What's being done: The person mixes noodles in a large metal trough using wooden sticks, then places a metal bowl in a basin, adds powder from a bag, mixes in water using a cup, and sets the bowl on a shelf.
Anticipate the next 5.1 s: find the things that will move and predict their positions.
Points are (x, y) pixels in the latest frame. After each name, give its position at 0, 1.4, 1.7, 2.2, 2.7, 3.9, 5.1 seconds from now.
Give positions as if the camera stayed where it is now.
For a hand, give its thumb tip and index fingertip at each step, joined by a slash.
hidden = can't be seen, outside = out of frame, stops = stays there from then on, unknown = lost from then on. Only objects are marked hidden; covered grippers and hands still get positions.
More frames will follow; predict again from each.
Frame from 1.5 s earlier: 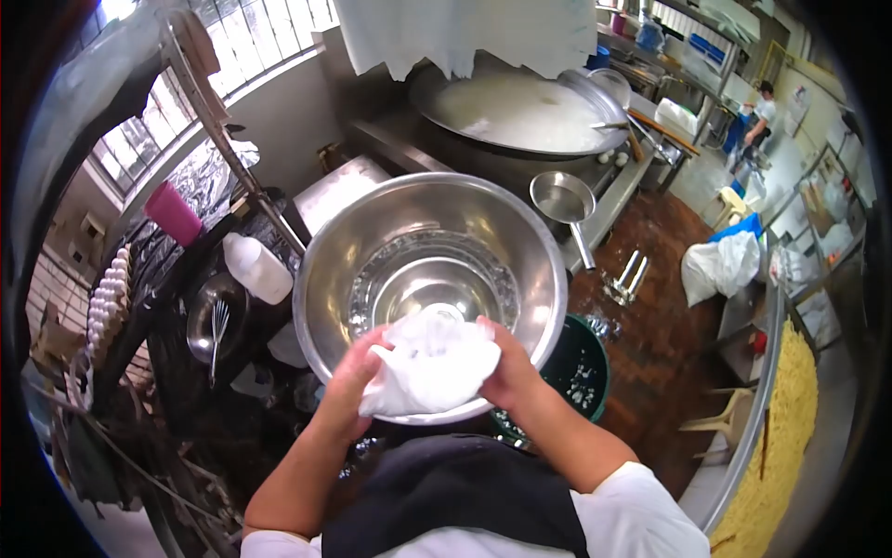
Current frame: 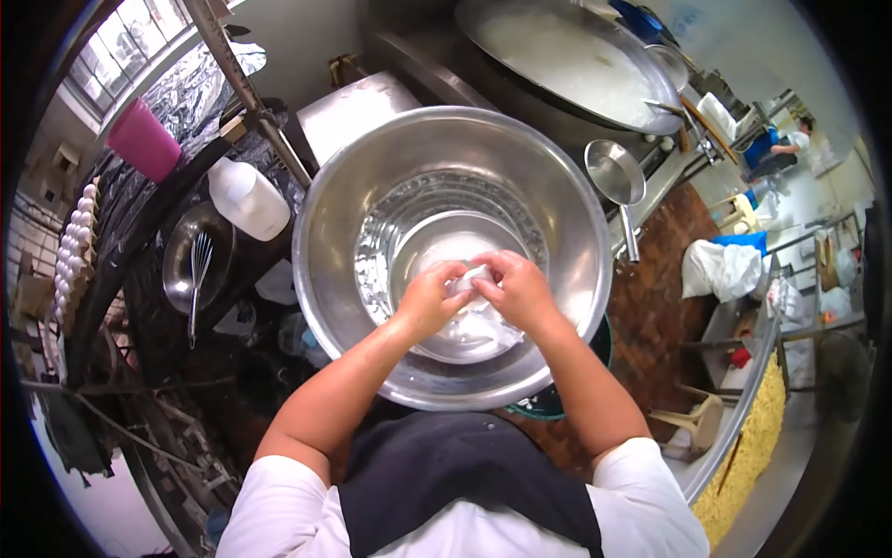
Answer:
white plastic bag of powder: (471, 310) (467, 298) (466, 304) (465, 305) (463, 305) (453, 298) (490, 298)
left hand: (473, 293)/(464, 272) (460, 290)/(455, 278) (464, 289)/(459, 281) (460, 287)/(457, 285) (457, 279)/(454, 275) (458, 319)/(453, 275) (469, 275)/(499, 272)
right hand: (475, 281)/(476, 264) (470, 284)/(475, 288) (469, 288)/(473, 289) (469, 288)/(471, 288) (465, 289)/(468, 293) (476, 289)/(471, 293) (493, 265)/(504, 276)

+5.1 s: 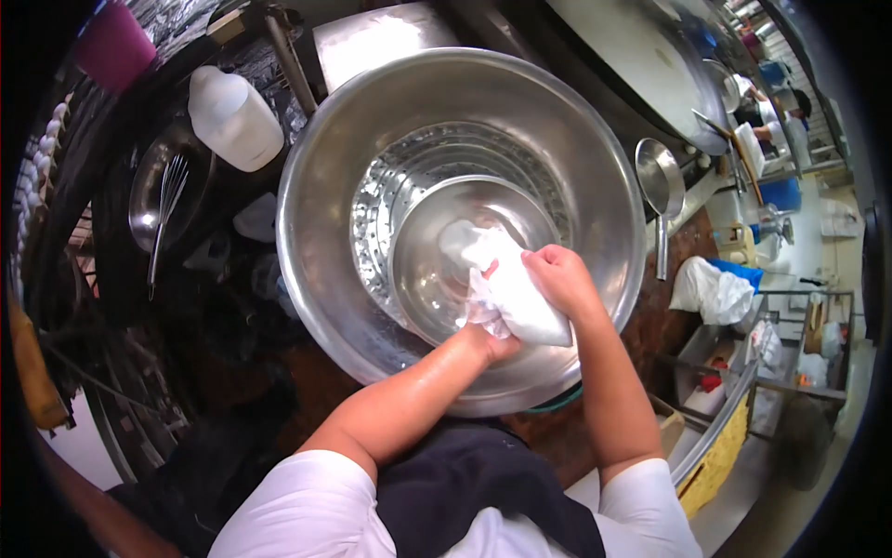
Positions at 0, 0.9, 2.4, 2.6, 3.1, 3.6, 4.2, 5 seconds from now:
white plastic bag of powder: (513, 290) (512, 276) (528, 273) (538, 278) (567, 263) (529, 277) (530, 281) (549, 321)
left hand: (494, 258)/(528, 263) (494, 249)/(515, 250) (505, 251)/(532, 253) (517, 250)/(543, 263) (542, 279)/(548, 284) (537, 283)/(536, 284) (486, 260)/(485, 236) (520, 318)/(528, 302)
right hand: (525, 254)/(532, 266) (546, 299)/(552, 279) (549, 277)/(565, 244) (539, 291)/(543, 259) (561, 269)/(554, 270) (545, 297)/(552, 270) (558, 283)/(556, 292) (549, 318)/(548, 306)

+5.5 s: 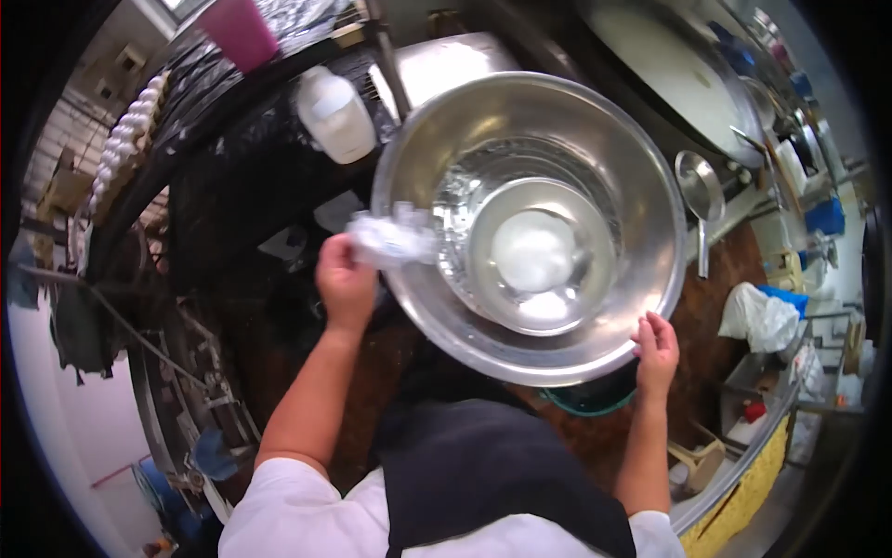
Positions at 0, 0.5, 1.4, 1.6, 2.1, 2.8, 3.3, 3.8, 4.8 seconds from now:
white plastic bag of powder: (393, 237) (322, 263) (301, 271) (301, 271) hidden hidden hidden hidden hidden
pink plastic cup: (240, 31) (240, 31) (234, 6) (226, 6) (597, 432) (575, 375) (652, 445) (667, 464) (665, 469)
left hand: (377, 253)/(369, 242) (319, 276)/(304, 263) (199, 29)/(192, 18) (162, 81)/(144, 73) (575, 465)/(591, 464) (541, 444)/(535, 413) (674, 394)/(669, 400) (696, 422)/(688, 429) (684, 432)/(682, 438)
right hand: (643, 319)/(646, 308) (558, 282)/(566, 265) (570, 348)/(583, 335) (557, 334)/(584, 308) (603, 485)/(618, 470) (597, 371)/(597, 376) (675, 431)/(675, 434) (690, 453)/(688, 455) (683, 465)/(685, 467)

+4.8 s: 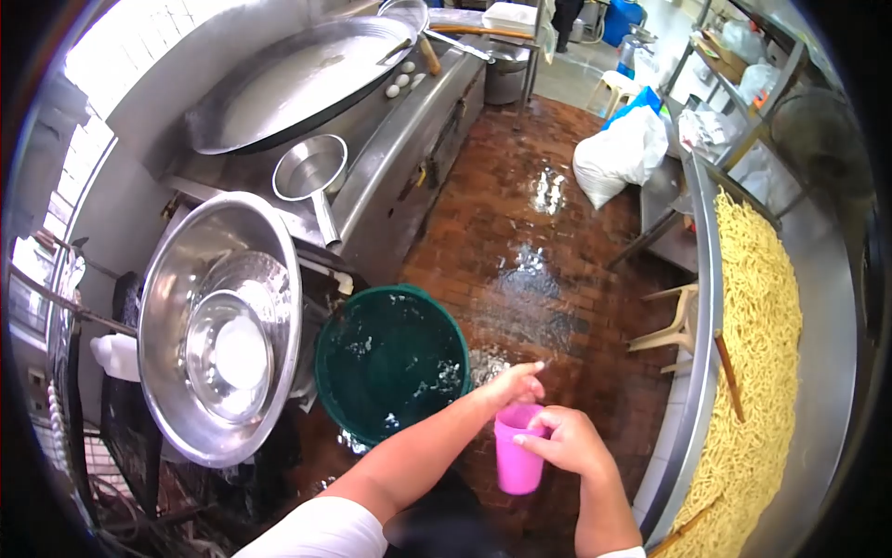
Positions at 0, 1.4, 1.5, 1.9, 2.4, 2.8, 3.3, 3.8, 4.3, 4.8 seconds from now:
pink plastic cup: (520, 449) (377, 400) (386, 404) (407, 398) (391, 370) (336, 363) (194, 362) (199, 366) (216, 384) (213, 399)
left hand: (535, 376)/(538, 386) (359, 409)/(354, 410) (358, 436)/(358, 429) (227, 475)/(246, 478) (193, 407)/(195, 408) (217, 401)/(219, 401) (224, 395)/(231, 397) stops
right hand: (521, 437)/(535, 434) (387, 394)/(396, 397) (391, 391)/(401, 392) (403, 386)/(413, 377) (395, 387)/(396, 388) (344, 396)/(341, 388) (199, 385)/(201, 378) (197, 377)/(204, 367) (206, 379)/(215, 365) (196, 376)/(211, 364)

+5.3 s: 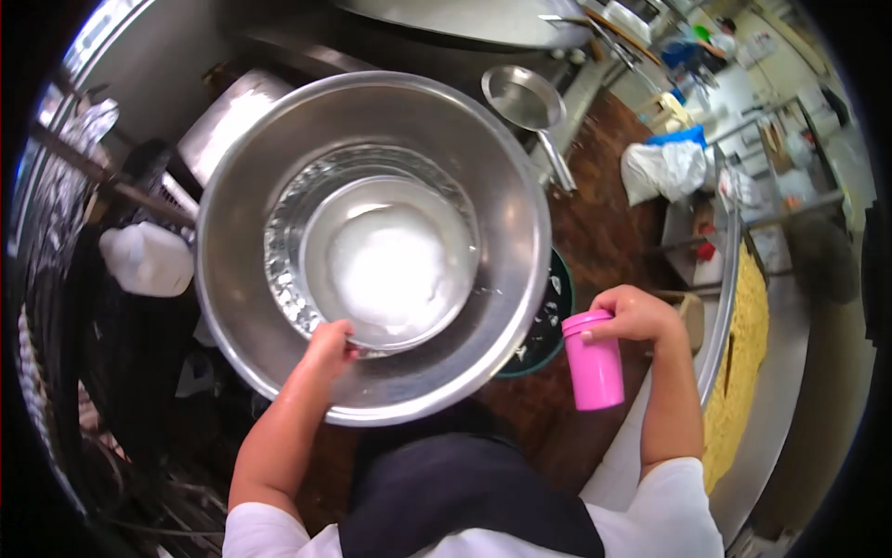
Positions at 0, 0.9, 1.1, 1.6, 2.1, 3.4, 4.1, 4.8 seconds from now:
pink plastic cup: (594, 361) (497, 309) (501, 306) (585, 294) (495, 282) (576, 334) (497, 319) (570, 290)
left hand: (352, 326)/(352, 328) (332, 329)/(328, 332) (333, 328)/(330, 331) (336, 324)/(334, 327) (348, 322)/(350, 326) (345, 323)/(344, 327) (330, 328)/(330, 332) (333, 325)/(331, 328)
right hand: (578, 337)/(586, 325) (499, 320)/(498, 324) (503, 322)/(502, 323) (587, 324)/(587, 317) (511, 313)/(518, 304) (566, 321)/(577, 312) (501, 317)/(503, 319) (574, 315)/(573, 311)

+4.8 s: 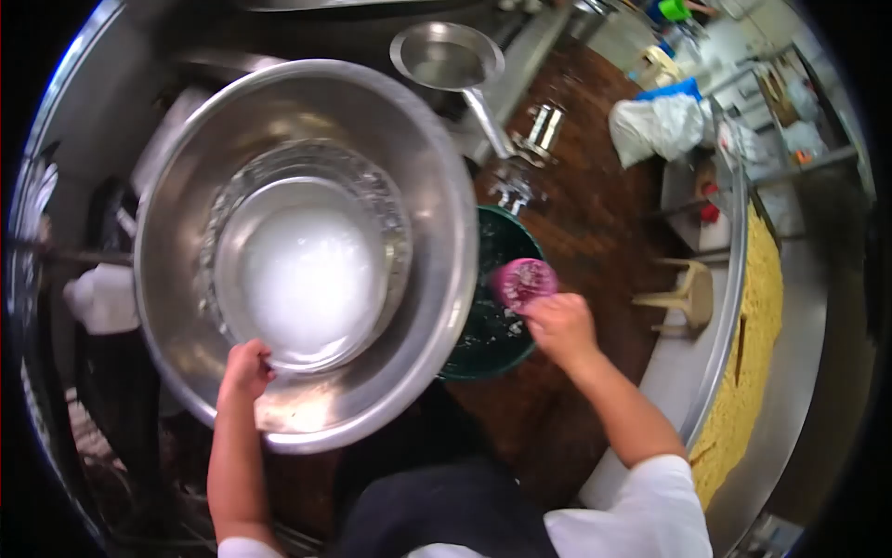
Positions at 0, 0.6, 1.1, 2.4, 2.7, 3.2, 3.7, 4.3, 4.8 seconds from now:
pink plastic cup: (524, 285) (365, 315) (374, 359) hidden hidden (517, 300) (412, 323) (390, 365) (511, 371)
left hand: (264, 343)/(262, 347) (273, 338)/(279, 341) (274, 336)/(282, 339) (262, 345)/(264, 344) (263, 346)/(265, 346) (265, 340)/(265, 341) (274, 334)/(277, 336) stops
right hand: (531, 316)/(529, 312) (382, 344)/(395, 318) (313, 338)/(336, 304) (467, 315)/(470, 313) (469, 321)/(471, 321) (519, 327)/(519, 324) (435, 362)/(446, 342) (321, 343)/(343, 305) (483, 367)/(513, 336)

